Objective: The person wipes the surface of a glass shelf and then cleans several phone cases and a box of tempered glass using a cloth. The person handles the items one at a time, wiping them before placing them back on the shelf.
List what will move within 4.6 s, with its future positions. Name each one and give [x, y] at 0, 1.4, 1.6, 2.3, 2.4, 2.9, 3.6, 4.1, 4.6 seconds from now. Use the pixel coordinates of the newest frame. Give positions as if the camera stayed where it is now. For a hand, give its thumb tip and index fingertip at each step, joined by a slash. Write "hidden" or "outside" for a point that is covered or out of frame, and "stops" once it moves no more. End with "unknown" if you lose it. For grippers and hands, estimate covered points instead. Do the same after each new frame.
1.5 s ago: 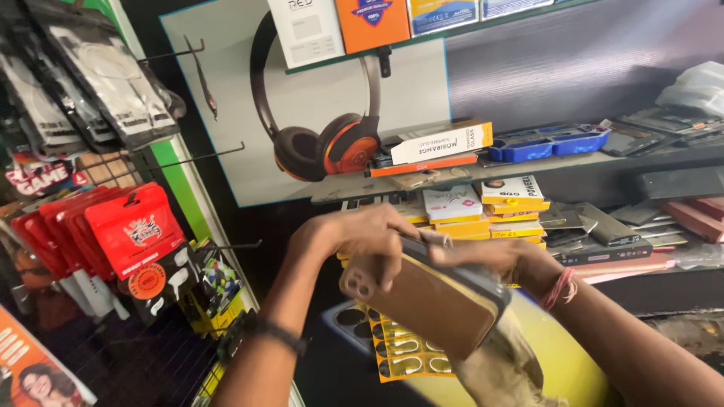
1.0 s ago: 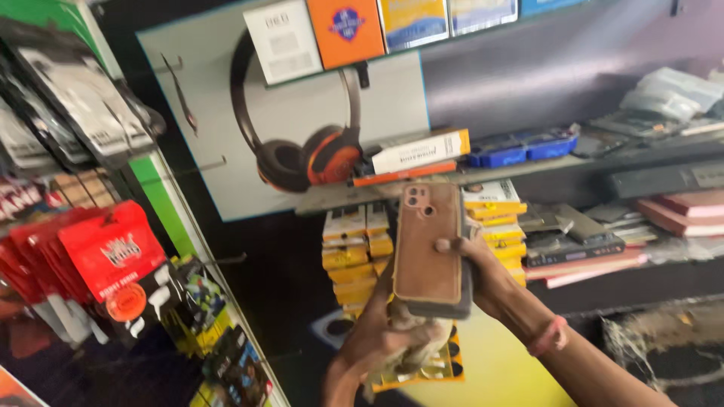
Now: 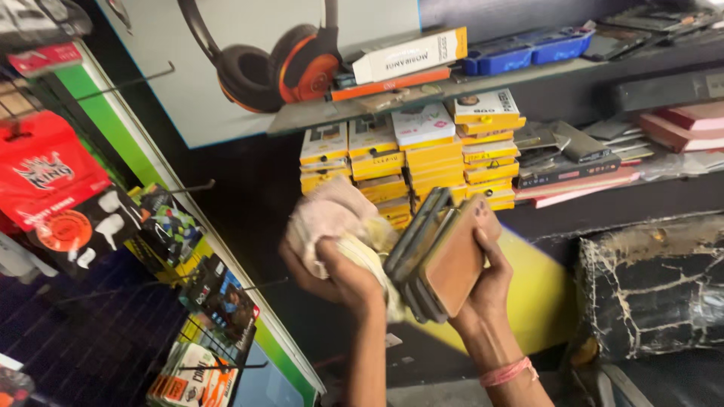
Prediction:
beige and pink cloth: [342, 232] [434, 222] [437, 243] [435, 245] [441, 255] [366, 274] [385, 309] [451, 233] [414, 216]
brown phone case: [458, 257] [463, 232] [463, 233] [462, 234] [461, 234] [461, 235] [413, 241] hidden hidden
dark gray phone case: hidden hidden hidden hidden hidden [475, 263] [461, 254] [475, 216] [455, 218]
mint green phone case: hidden hidden hidden hidden hidden [512, 244] [500, 222] [491, 206] [479, 203]
left hand: [327, 237]/[310, 219] [420, 236]/[411, 208] [437, 250]/[421, 201] [434, 263]/[409, 211] [427, 275]/[418, 233] [327, 257]/[321, 247] [390, 256]/[386, 244] [440, 250]/[425, 205] [439, 223]/[409, 197]
right hand: [480, 236]/[457, 222] [439, 232]/[431, 219] [463, 241]/[442, 236] [451, 252]/[437, 245] [450, 254]/[437, 246] [470, 238]/[472, 236] [474, 236]/[454, 227] [461, 209]/[448, 218] [450, 215]/[441, 210]

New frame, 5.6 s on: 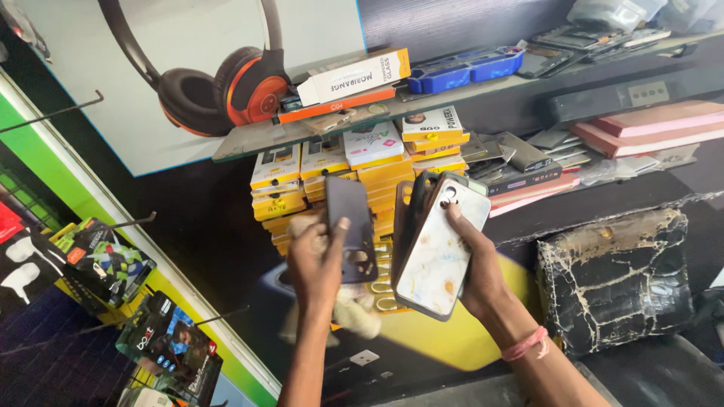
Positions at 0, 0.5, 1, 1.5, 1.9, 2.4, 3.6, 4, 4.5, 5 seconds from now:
beige and pink cloth: [348, 308] [391, 329] [299, 220] [369, 196] [372, 211] [369, 327] [391, 346] [382, 335] [382, 332] [324, 248]
brown phone case: [416, 232] [399, 234] hidden hidden hidden hidden hidden hidden hidden hidden
dark gray phone case: [351, 228] [385, 228] hidden hidden hidden hidden hidden hidden hidden hidden
white marbled phone case: [445, 245] [418, 240] [420, 239] [404, 254] [416, 254] [416, 255] [391, 245] [380, 244] [380, 252] hidden
mint green phone case: hidden hidden hidden [415, 211] [423, 210] hidden [444, 235] [456, 231] [449, 221] [439, 230]
left hand: [345, 226]/[344, 231] [380, 224]/[393, 225] [345, 226]/[286, 204] [378, 215]/[370, 189] [395, 241]/[386, 210] [416, 260]/[388, 238] [407, 257]/[400, 248] [368, 245]/[365, 238] [370, 241]/[375, 234] [347, 240]/[327, 223]
right hand: [450, 213]/[425, 213] [430, 202]/[407, 203] [436, 210]/[422, 207] [401, 230]/[413, 221] [409, 227]/[417, 221] [433, 213]/[410, 219] [419, 246]/[421, 232] [438, 243]/[434, 232] [436, 233]/[422, 223] [417, 240]/[417, 226]

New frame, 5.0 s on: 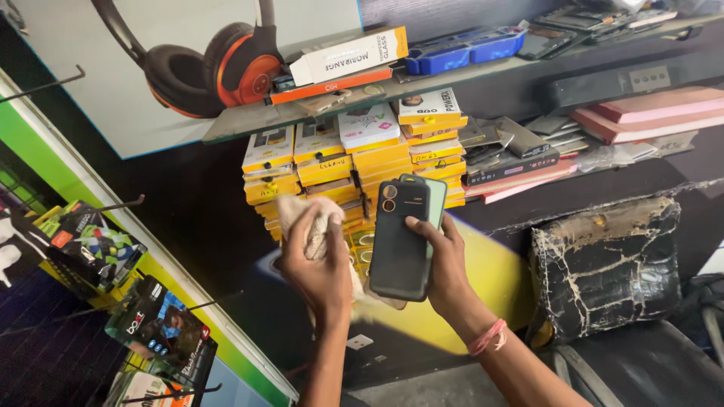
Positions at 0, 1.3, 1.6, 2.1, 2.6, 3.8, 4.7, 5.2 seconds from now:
beige and pink cloth: [317, 232] [339, 224] [353, 308] [342, 317] [365, 314] [364, 188] [378, 327] [396, 335]
black phone case with gold camera rings: [400, 240] [403, 234] [401, 232] [329, 225] [382, 227] hidden hidden hidden
mint green phone case: [436, 215] [446, 208] [436, 202] [435, 220] [421, 212] [405, 230] [409, 222] [406, 236]
left hand: [341, 225]/[320, 206] [323, 228]/[330, 214] [391, 231]/[377, 220] [321, 220]/[316, 217] [374, 218]/[374, 210] [395, 198]/[388, 173] [411, 219]/[404, 211] [408, 236]/[385, 213]
right hand: [413, 224]/[413, 210] [420, 227]/[404, 224] [411, 217]/[408, 206] [442, 206]/[421, 210] [434, 196]/[411, 195] [411, 216]/[409, 198] [422, 208]/[408, 205] [424, 222]/[414, 212]

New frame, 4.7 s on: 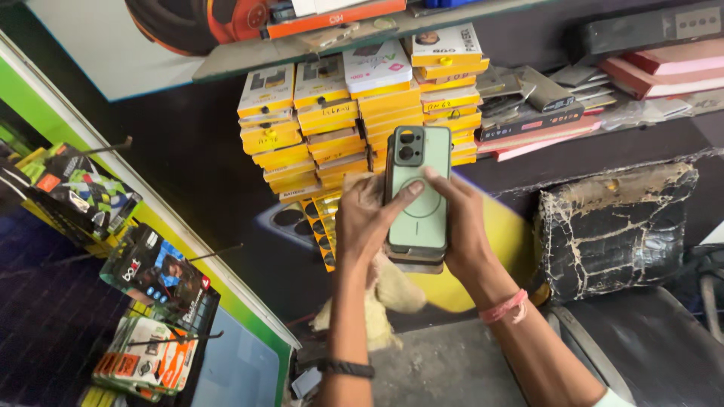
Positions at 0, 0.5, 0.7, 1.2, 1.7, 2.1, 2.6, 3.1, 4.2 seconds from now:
beige and pink cloth: [382, 300] [400, 308] [397, 306] [397, 313] [361, 229] [386, 313] [323, 298] [386, 315] [384, 296]
mint green phone case: [420, 189] [415, 204] [420, 205] [417, 208] [422, 216] [414, 220] [370, 223] [394, 223] hidden
clear phone case with white ring: hidden hidden hidden hidden hidden [439, 235] [444, 226] [438, 210] [439, 201]
left hand: [423, 185]/[414, 177] [418, 205]/[392, 178] [417, 204]/[396, 179] [421, 211]/[397, 184] [415, 219]/[390, 198] [413, 217]/[404, 209] [365, 212]/[360, 210] [392, 201]/[410, 208] [406, 202]/[394, 205]
right hand: [435, 174]/[419, 170] [436, 189]/[424, 178] [457, 196]/[431, 183] [448, 205]/[421, 206] [454, 213]/[424, 210] [444, 217]/[421, 219] [455, 210]/[434, 213] [453, 191]/[429, 187] [480, 187]/[444, 181]

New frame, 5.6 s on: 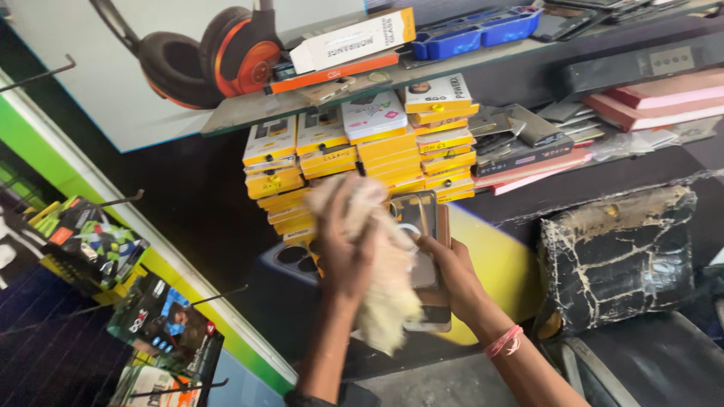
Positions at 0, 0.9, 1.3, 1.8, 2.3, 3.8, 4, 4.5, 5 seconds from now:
beige and pink cloth: [373, 260] [376, 214] [376, 333] [386, 337] [357, 334] [342, 209] [328, 206] [316, 183] [312, 289]
brown phone case: [436, 260] [435, 256] [435, 264] [439, 251] [450, 225] [435, 209] [432, 206] [441, 203] [364, 134]
clear phone case with white ring: [414, 240] [412, 237] [404, 236] [391, 235] [377, 250] hidden hidden hidden hidden
left hand: [377, 222]/[360, 181] [389, 228]/[385, 191] [397, 231]/[390, 234] [387, 225]/[385, 220] [382, 241]/[375, 231] [368, 188]/[367, 183] [385, 178]/[348, 149] [321, 176]/[310, 140] [318, 165]/[319, 174]
right hand: [425, 239]/[423, 244] [419, 243]/[421, 238] [425, 234]/[414, 234] [437, 226]/[426, 231] [458, 202]/[437, 210] [420, 201]/[419, 182] [415, 201]/[423, 182] [427, 198]/[416, 178] [352, 121]/[342, 107]

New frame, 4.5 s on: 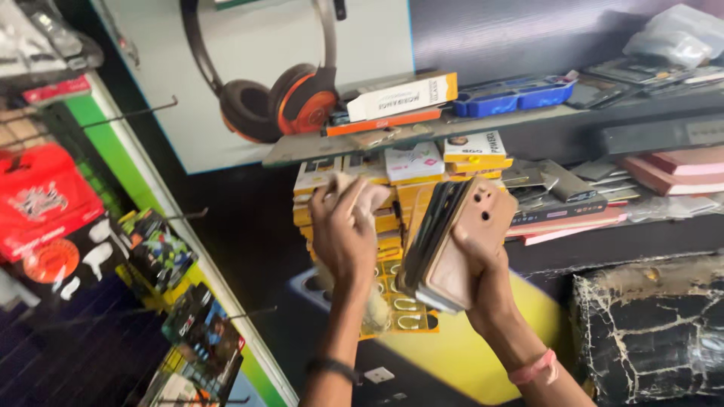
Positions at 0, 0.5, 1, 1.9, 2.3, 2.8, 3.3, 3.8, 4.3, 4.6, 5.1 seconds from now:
beige and pink cloth: [360, 215] [349, 308] [317, 279] [310, 201] [288, 187] [313, 193] [282, 197] [262, 205] [280, 261] [249, 243] [257, 231]
brown phone case: [471, 243] [407, 176] [373, 140] [389, 99] [389, 100] [390, 101] [390, 103] [392, 102] [333, 105] [294, 132] [290, 136]
left hand: [364, 210]/[358, 178] [367, 199]/[364, 207] [277, 188]/[302, 187] [319, 151]/[318, 136] [293, 126]/[274, 110] [320, 131]/[316, 124] [269, 138]/[260, 130] [260, 155]/[253, 145] [320, 184]/[317, 140] [300, 203]/[250, 104] [301, 179]/[277, 119]
right hand: [459, 237]/[449, 219] [399, 165]/[390, 153] [360, 131]/[354, 126] [374, 97]/[375, 101] [375, 98]/[383, 101] [377, 97]/[383, 99] [377, 99]/[396, 106] [379, 98]/[384, 103] [328, 91]/[317, 96] [295, 114]/[281, 121] [287, 130]/[312, 135]

